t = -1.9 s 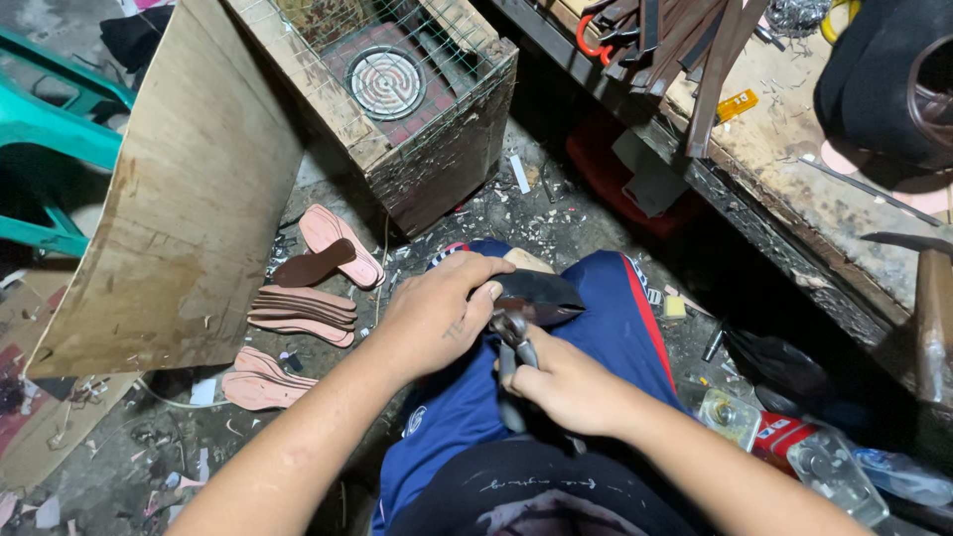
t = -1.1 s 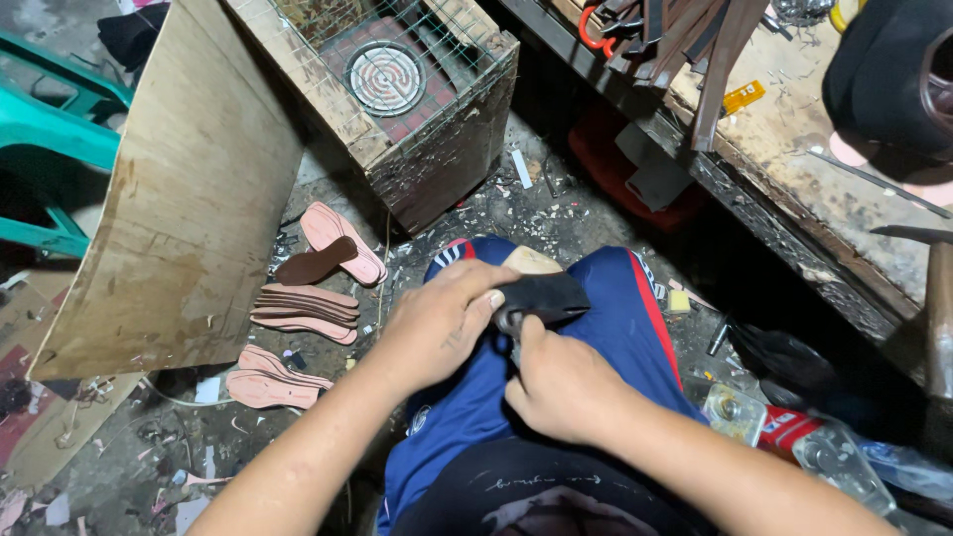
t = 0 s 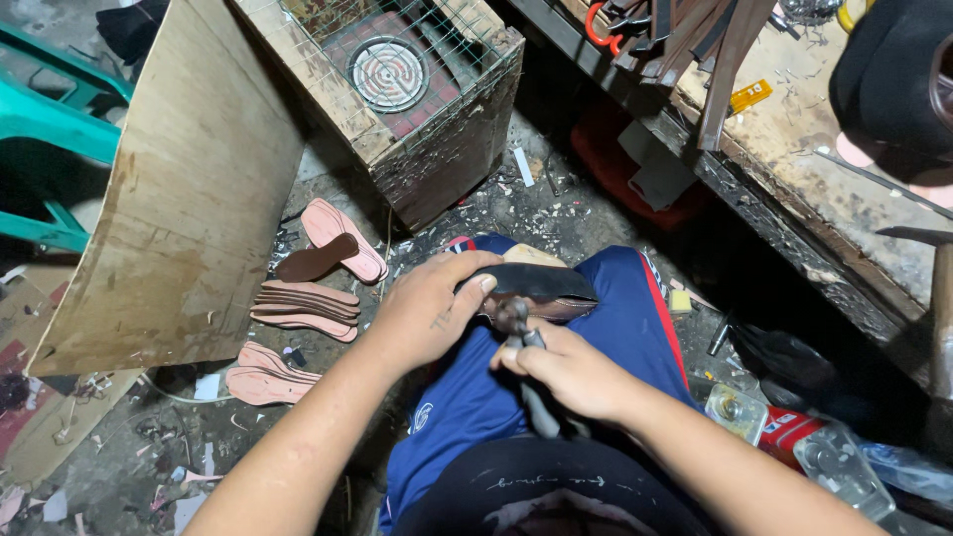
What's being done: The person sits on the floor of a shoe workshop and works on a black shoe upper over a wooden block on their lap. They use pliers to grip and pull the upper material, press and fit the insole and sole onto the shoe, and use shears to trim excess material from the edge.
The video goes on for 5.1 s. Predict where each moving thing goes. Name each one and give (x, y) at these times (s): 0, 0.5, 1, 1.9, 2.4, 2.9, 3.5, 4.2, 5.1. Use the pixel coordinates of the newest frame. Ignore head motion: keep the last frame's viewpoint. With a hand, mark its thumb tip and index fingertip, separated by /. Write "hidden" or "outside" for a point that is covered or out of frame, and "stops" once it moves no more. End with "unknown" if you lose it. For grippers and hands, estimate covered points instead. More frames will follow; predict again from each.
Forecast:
gray-handled metal pliers: (529, 362) (549, 381) (526, 358) (521, 345) (513, 335) (513, 339) (518, 369) (523, 361) (522, 347)
left hand: (483, 283)/(493, 261) (483, 298)/(493, 277) (493, 303)/(500, 273) (494, 310)/(495, 286) (492, 303)/(483, 279) (493, 305)/(477, 278) (493, 306)/(473, 289) (493, 300)/(468, 280) (503, 302)/(462, 283)
right hand: (507, 358)/(494, 364) (524, 343)/(504, 344) (518, 356)/(509, 348) (514, 368)/(519, 333) (522, 354)/(532, 335) (516, 351)/(527, 336) (516, 362)/(495, 348) (506, 354)/(491, 348) (523, 368)/(535, 353)

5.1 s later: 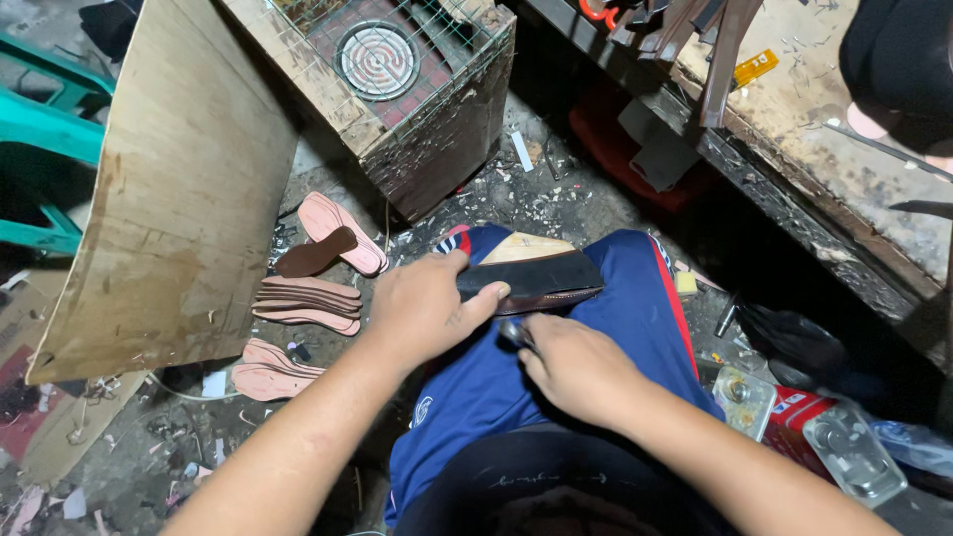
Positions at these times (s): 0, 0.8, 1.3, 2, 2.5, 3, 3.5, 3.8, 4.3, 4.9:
black shoe upper on wooden last: (526, 277) (527, 288) (537, 282) (548, 270) (545, 266) (474, 288) (512, 272) (538, 268) (602, 273) (591, 299)
gray-handled metal pliers: (523, 338) (639, 407) (639, 407) (639, 407) (639, 407) (639, 407) (639, 407) (639, 407) (777, 289) (721, 325)
wooden-handled hammer: (947, 261) outside (656, 287) (539, 286) (572, 310) (771, 204) (908, 228) (921, 245) stops
left hand: (502, 293)/(460, 274) (466, 283)/(464, 260) (483, 282)/(480, 258) (487, 282)/(484, 263) (487, 281)/(484, 261) (453, 282)/(434, 237) (497, 228)/(498, 164) (516, 213)/(546, 159) (675, 280)/(679, 248) (661, 316)/(674, 261)
right hand: (526, 358)/(537, 343) (898, 280)/outside (665, 322)/(650, 304) (550, 316)/(559, 285) (529, 323)/(546, 294) (750, 238)/(792, 200) (875, 252)/(944, 232) (647, 371)/(654, 326) (718, 308)/(724, 283) (685, 347)/(692, 326)

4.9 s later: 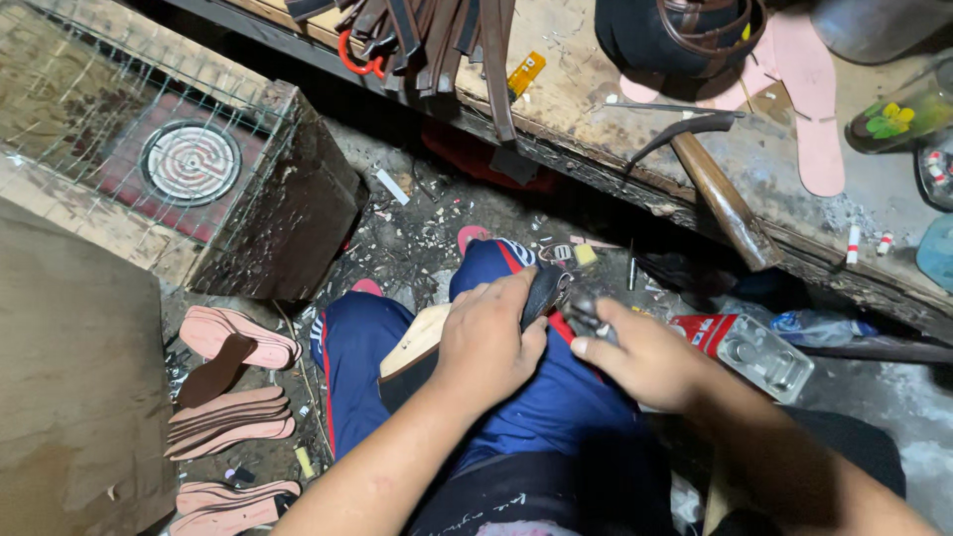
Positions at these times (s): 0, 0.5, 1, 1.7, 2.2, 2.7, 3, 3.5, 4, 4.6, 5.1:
black shoe upper on wooden last: (474, 335) (476, 364) (472, 316) (465, 329) (469, 329) (466, 336) (461, 337) (463, 338) (464, 347) (459, 351) (452, 348)
gray-handled metal pliers: (590, 319) (622, 345) (549, 283) (555, 290) (546, 303) (541, 289) (535, 303) (525, 316) (528, 335) (539, 330) (534, 314)
left hand: (541, 326)/(533, 270) (544, 337)/(537, 287) (515, 297)/(497, 253) (515, 315)/(505, 263) (517, 308)/(500, 267) (505, 297)/(492, 258) (511, 307)/(500, 265) (507, 318)/(502, 268) (509, 330)/(512, 279) (520, 338)/(502, 278) (509, 334)/(508, 272)
right hand: (578, 341)/(581, 314) (607, 363)/(634, 345) (525, 291)/(525, 279) (582, 299)/(587, 286) (539, 306)/(555, 291) (538, 307)/(550, 291) (550, 308)/(559, 292) (527, 326)/(536, 306) (538, 357)/(548, 333) (564, 345)/(569, 332) (534, 323)/(537, 302)

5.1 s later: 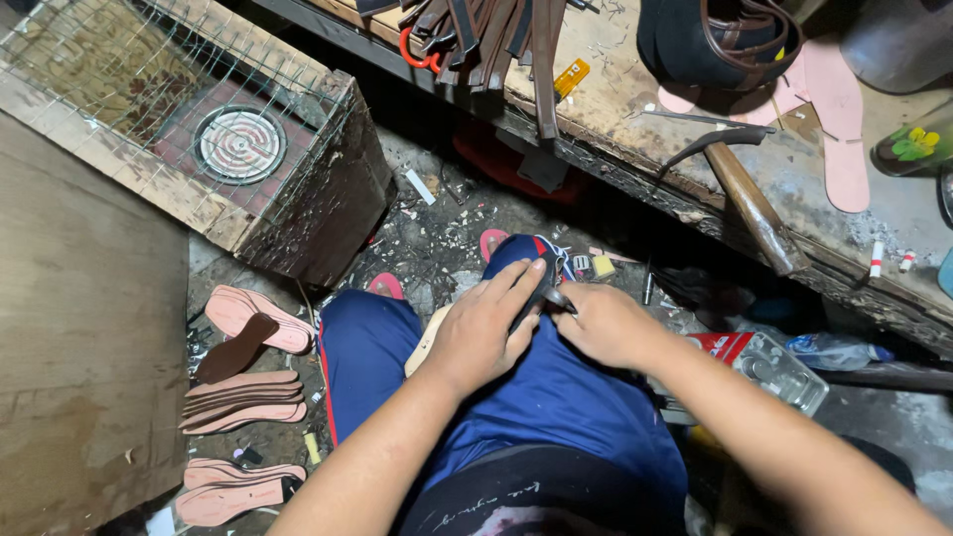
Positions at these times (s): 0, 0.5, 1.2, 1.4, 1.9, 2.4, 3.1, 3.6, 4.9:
gray-handled metal pliers: (563, 302) (553, 309) (550, 319) (565, 312) (555, 311) (567, 310) (565, 309) (580, 320) (573, 300)
left hand: (535, 323)/(540, 261) (533, 324)/(537, 262) (528, 308)/(526, 265) (536, 318)/(528, 265) (530, 310)/(523, 262) (537, 313)/(527, 275) (536, 306)/(530, 269) (543, 307)/(536, 275) (538, 297)/(538, 261)
right hand: (557, 317)/(561, 298) (555, 321)/(568, 313) (562, 342)/(572, 323) (576, 333)/(582, 317) (552, 327)/(558, 307) (576, 333)/(573, 311) (557, 330)/(568, 311) (570, 340)/(579, 316) (548, 312)/(547, 308)

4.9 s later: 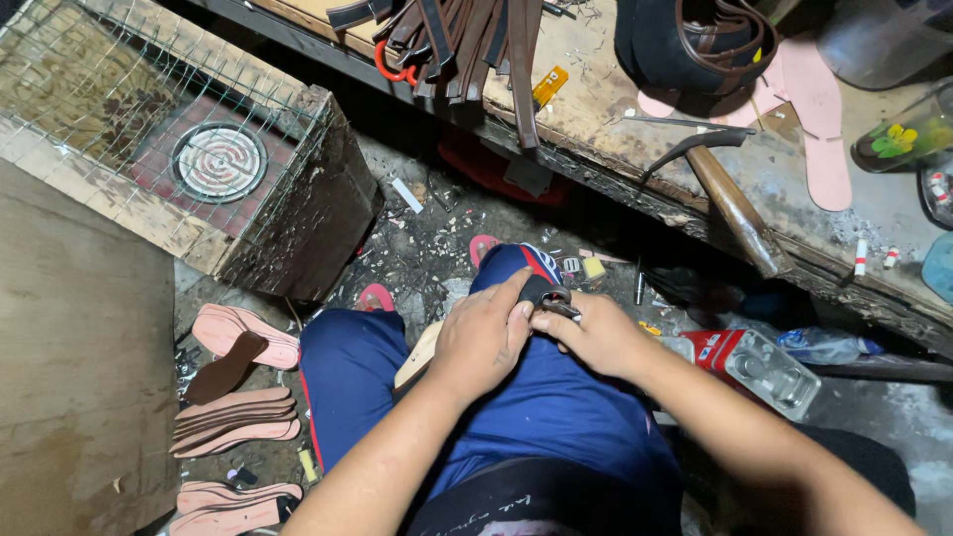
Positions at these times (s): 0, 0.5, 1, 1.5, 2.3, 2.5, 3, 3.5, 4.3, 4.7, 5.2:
black shoe upper on wooden last: (472, 342) (475, 345) (474, 356) (475, 349) (474, 351) (475, 356) (478, 353) (478, 355) (482, 359) stops
gray-handled metal pliers: (563, 308) (568, 317) (577, 315) (557, 317) (563, 323) (580, 330) (574, 332) (571, 341) (577, 346) (579, 336) (581, 354)
left hand: (526, 308)/(525, 271) (536, 319)/(529, 272) (546, 333)/(537, 282) (536, 309)/(541, 290) (545, 310)/(542, 291) (556, 330)/(546, 314) (559, 319)/(561, 302) (561, 324)/(561, 312) (558, 333)/(566, 313) (553, 325)/(559, 317) (563, 341)/(568, 324)
right hand: (538, 321)/(537, 316) (590, 321)/(595, 313) (601, 336)/(606, 329) (575, 334)/(578, 326) (582, 346)/(584, 327) (589, 356)/(599, 338) (579, 354)/(586, 332) (586, 365)/(591, 350) (578, 376)/(599, 359) (576, 369)/(579, 340) (585, 385)/(598, 361)

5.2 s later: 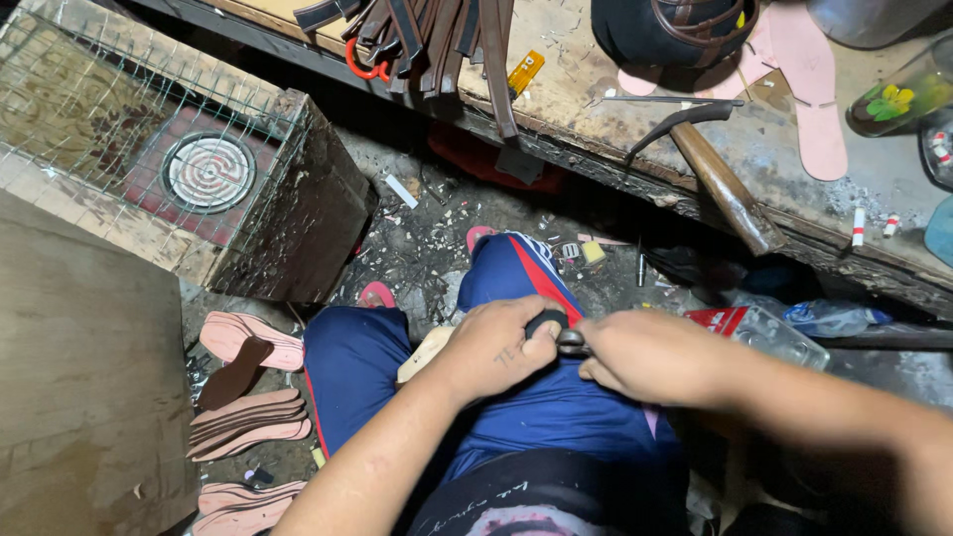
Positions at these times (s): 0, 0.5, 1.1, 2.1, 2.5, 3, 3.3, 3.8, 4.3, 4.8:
black shoe upper on wooden last: (479, 354) (477, 358) (477, 359) (468, 346) (474, 346) (477, 353) (478, 352) (467, 355) (391, 321) (419, 333)
gray-handled metal pliers: (576, 342) (577, 335) (578, 376) (591, 389) (591, 389) (591, 389) (591, 389) (591, 389) hidden hidden
wooden-handled hammer: (716, 176) (716, 176) (716, 176) (694, 194) (664, 230) (509, 282) (568, 284) (571, 307) (576, 383) (542, 323)
left hand: (554, 331)/(560, 314) (544, 333)/(546, 311) (552, 328)/(558, 318) (460, 252)/(484, 236) (435, 210)/(505, 233) (430, 215)/(496, 232) (409, 213)/(492, 230) (453, 236)/(482, 241) (415, 316)/(402, 252) (457, 336)/(456, 282)
right hand: (580, 373)/(593, 349) (574, 368)/(576, 338) (543, 399)/(570, 394) (690, 235)/(719, 209) (619, 300)/(607, 288) (541, 315)/(567, 292) (530, 320)/(559, 292) (582, 341)/(588, 314) (594, 401)/(589, 369) (601, 358)/(587, 294)

